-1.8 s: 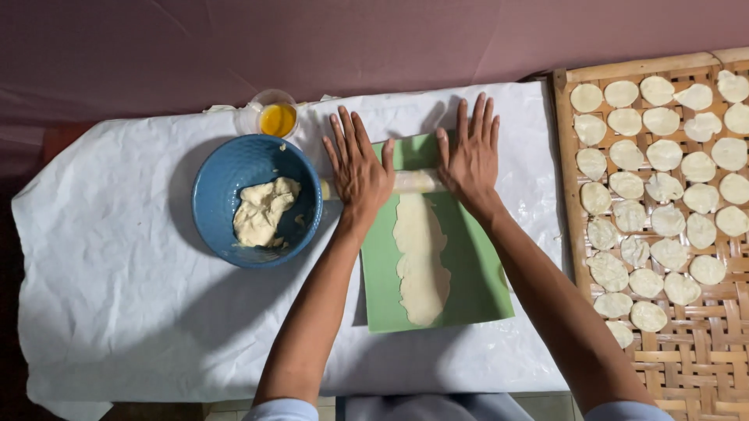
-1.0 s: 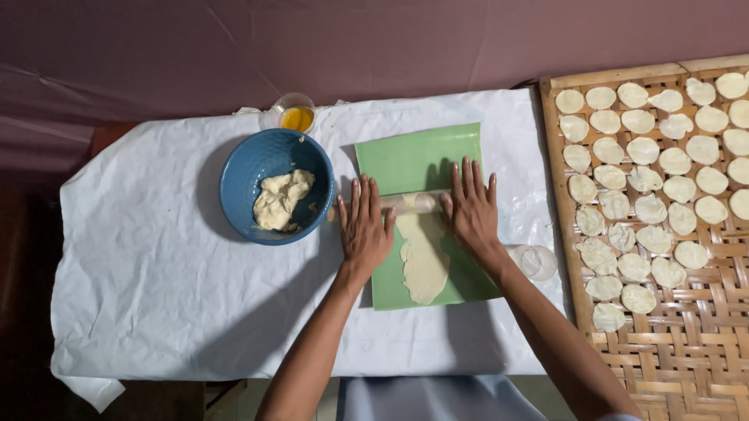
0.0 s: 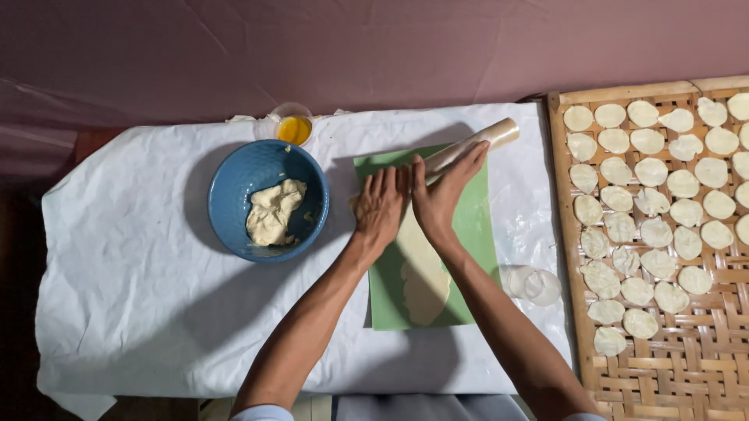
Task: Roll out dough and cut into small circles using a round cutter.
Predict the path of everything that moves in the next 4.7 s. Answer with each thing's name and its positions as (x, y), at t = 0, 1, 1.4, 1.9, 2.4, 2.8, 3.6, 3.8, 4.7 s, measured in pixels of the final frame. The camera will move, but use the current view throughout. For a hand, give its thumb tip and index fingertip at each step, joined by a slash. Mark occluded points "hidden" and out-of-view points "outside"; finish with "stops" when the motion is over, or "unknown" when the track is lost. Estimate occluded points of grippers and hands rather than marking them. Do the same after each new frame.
plastic-wrapped rolling pin: (438, 164) (429, 220) (419, 212) (417, 208) (416, 215) (418, 241) (416, 283) (418, 294) (391, 255)
left hand: (408, 189)/(403, 171) (409, 247)/(393, 227) (399, 205)/(376, 179) (393, 208)/(372, 178) (398, 234)/(375, 203) (398, 272)/(377, 240) (395, 317)/(384, 285) (392, 330)/(386, 306) (375, 305)/(364, 286)
right hand: (418, 161)/(489, 140) (442, 232)/(447, 199) (436, 199)/(442, 169) (433, 205)/(451, 171) (449, 229)/(452, 199) (452, 268)/(453, 243) (453, 303)/(466, 270) (460, 323)/(466, 292) (297, 200)/(295, 183)

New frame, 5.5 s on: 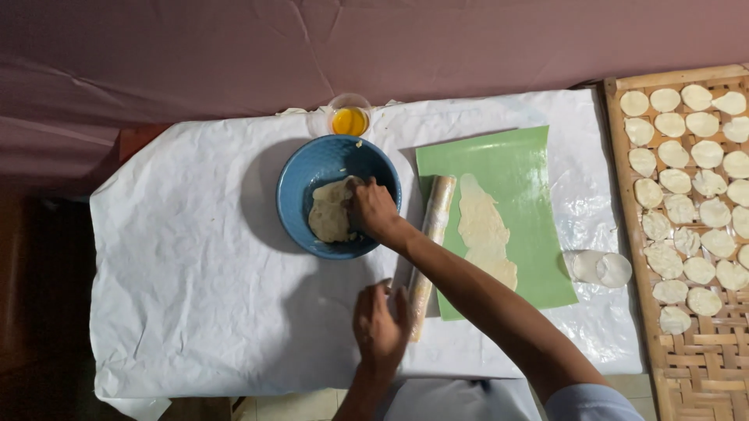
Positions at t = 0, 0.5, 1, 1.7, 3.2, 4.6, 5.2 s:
plastic-wrapped rolling pin: (428, 257) (428, 257) (428, 257) (428, 257) (436, 220) (452, 252) (459, 242)
green plastic mat: (494, 225) (494, 225) (494, 225) (494, 225) (490, 224) (497, 268) (497, 273)
small piece of dough: hidden hidden hidden (361, 191) hidden (491, 226) (491, 226)
left hand: (399, 287)/(389, 278) (333, 204)/(348, 182) (336, 190)/(348, 194) (351, 187)/(353, 190) (452, 242)/(437, 216) (476, 239)/(447, 244) (487, 235)/(460, 232)
right hand: (350, 203)/(351, 189) (352, 192)/(353, 186) (350, 195)/(350, 189) (368, 202)/(374, 197) (519, 191)/(528, 163) (508, 192)/(489, 177) (508, 241)/(519, 239)

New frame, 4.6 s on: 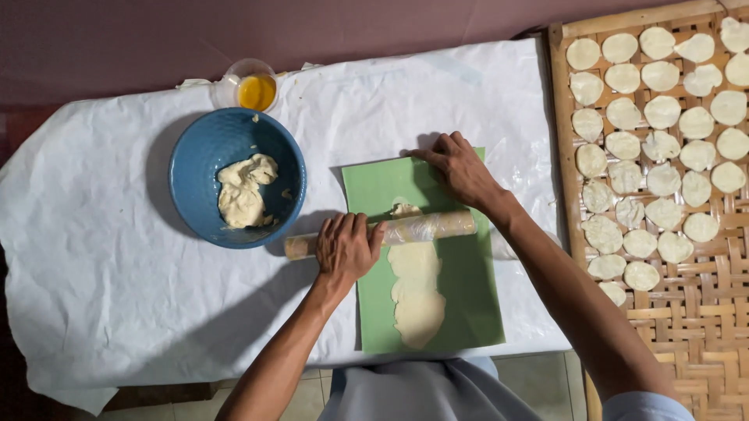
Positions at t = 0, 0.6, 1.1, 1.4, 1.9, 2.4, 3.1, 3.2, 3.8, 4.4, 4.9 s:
plastic-wrapped rolling pin: (382, 234) (389, 226) (391, 214) (388, 204) (386, 211) (387, 205) (386, 188) (384, 200) (391, 215) (391, 236) (394, 260)
left hand: (388, 226)/(364, 230) (398, 222)/(373, 219) (367, 201)/(358, 201) (376, 174)/(344, 144) (375, 192)/(354, 158) (383, 184)/(350, 150) (382, 149)/(341, 118) (379, 183)/(351, 152) (376, 159)/(350, 129) (379, 216)/(358, 182) (385, 283)/(376, 250)
right hand: (434, 168)/(412, 152) (433, 222)/(448, 219) (440, 195)/(457, 174) (439, 164)/(462, 119) (440, 180)/(454, 132) (430, 165)/(462, 125) (429, 135)/(461, 96) (427, 170)/(457, 129) (426, 158)/(454, 123) (423, 204)/(454, 163) (443, 264)/(459, 231)

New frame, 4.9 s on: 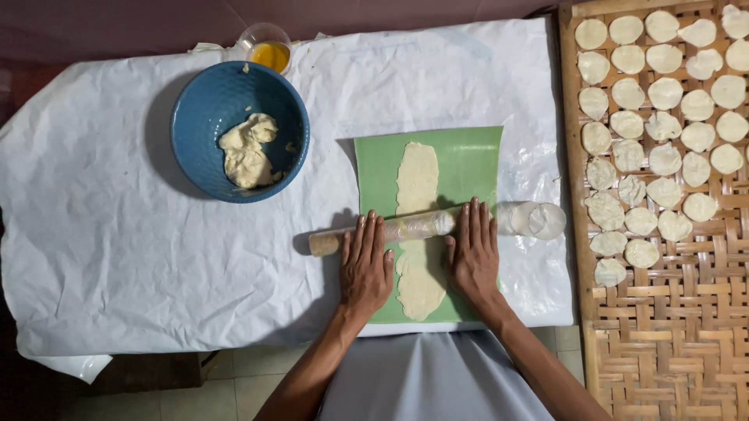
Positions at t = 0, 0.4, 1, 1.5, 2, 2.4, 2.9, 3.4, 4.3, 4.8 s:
plastic-wrapped rolling pin: (399, 229) (393, 191) (396, 213) (402, 262) (400, 223) (398, 230) (404, 246) (415, 180) (408, 237) (409, 197)
left hand: (389, 250)/(382, 217) (381, 156)/(353, 127) (382, 231)/(370, 204) (387, 276)/(377, 249) (395, 196)/(364, 162) (398, 210)/(361, 172) (382, 255)/(382, 232) (400, 152)/(379, 136) (383, 269)/(378, 237) (400, 192)/(372, 156)
right hand: (447, 235)/(464, 203) (429, 146)/(457, 115) (446, 189)/(455, 174) (458, 253)/(465, 230) (445, 178)/(481, 145) (443, 196)/(481, 160) (463, 239)/(482, 210) (453, 148)/(489, 110) (455, 259)/(470, 229) (447, 176)/(470, 145)

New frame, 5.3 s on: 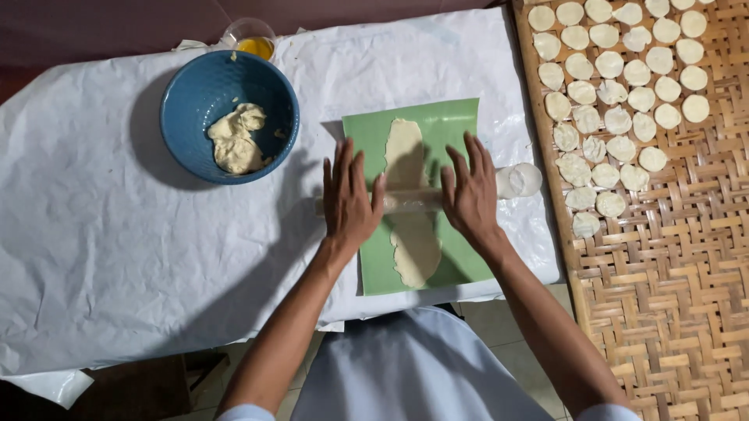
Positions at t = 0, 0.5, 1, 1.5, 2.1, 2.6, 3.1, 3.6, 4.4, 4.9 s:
plastic-wrapped rolling pin: (401, 201) (401, 230) (407, 264) (402, 231) (409, 282) (406, 261) (402, 240) (401, 228) (398, 204) (396, 165)
left hand: (385, 179)/(364, 157) (387, 223)/(366, 190) (391, 310)/(374, 273) (393, 230)/(368, 195) (368, 294)/(381, 281) (394, 256)/(362, 225) (391, 212)/(355, 177) (391, 197)/(357, 161) (392, 213)/(373, 182) (397, 134)/(368, 97)
right hand: (442, 171)/(448, 150) (428, 215)/(449, 179) (445, 295)/(456, 263) (438, 230)/(451, 196) (468, 289)/(484, 264) (448, 246)/(473, 218) (437, 208)/(460, 173) (439, 193)/(459, 161) (433, 204)/(449, 173) (434, 129)/(460, 100)

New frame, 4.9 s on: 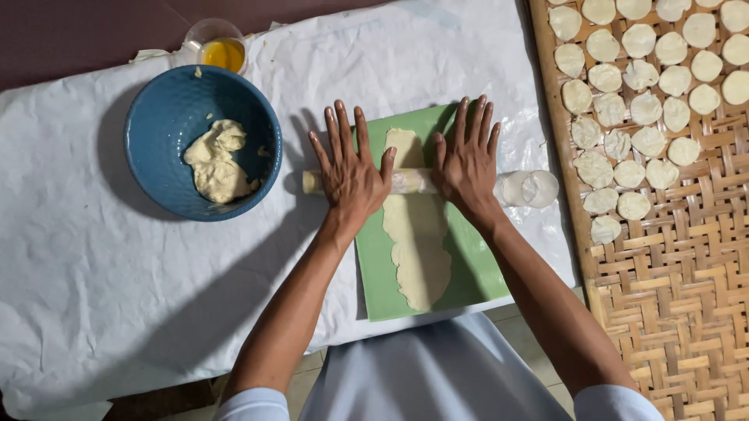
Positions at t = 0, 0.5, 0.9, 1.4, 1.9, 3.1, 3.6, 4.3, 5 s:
plastic-wrapped rolling pin: (396, 181) (394, 153) (394, 184) (391, 228) (397, 181) (397, 204) (397, 215) (402, 279) (408, 305)
left hand: (395, 149)/(359, 109) (387, 78)/(345, 39) (378, 151)/(347, 115) (367, 249)/(349, 216) (386, 167)/(360, 128) (379, 235)/(366, 201) (373, 188)/(343, 154) (372, 268)/(349, 241) (390, 321)/(372, 288)
right hand: (436, 137)/(464, 101) (452, 74)/(484, 38) (424, 138)/(458, 101) (426, 241)/(445, 205) (425, 174)/(453, 136) (441, 229)/(452, 195) (423, 188)/(458, 149) (456, 252)/(467, 235) (451, 299)/(469, 264)

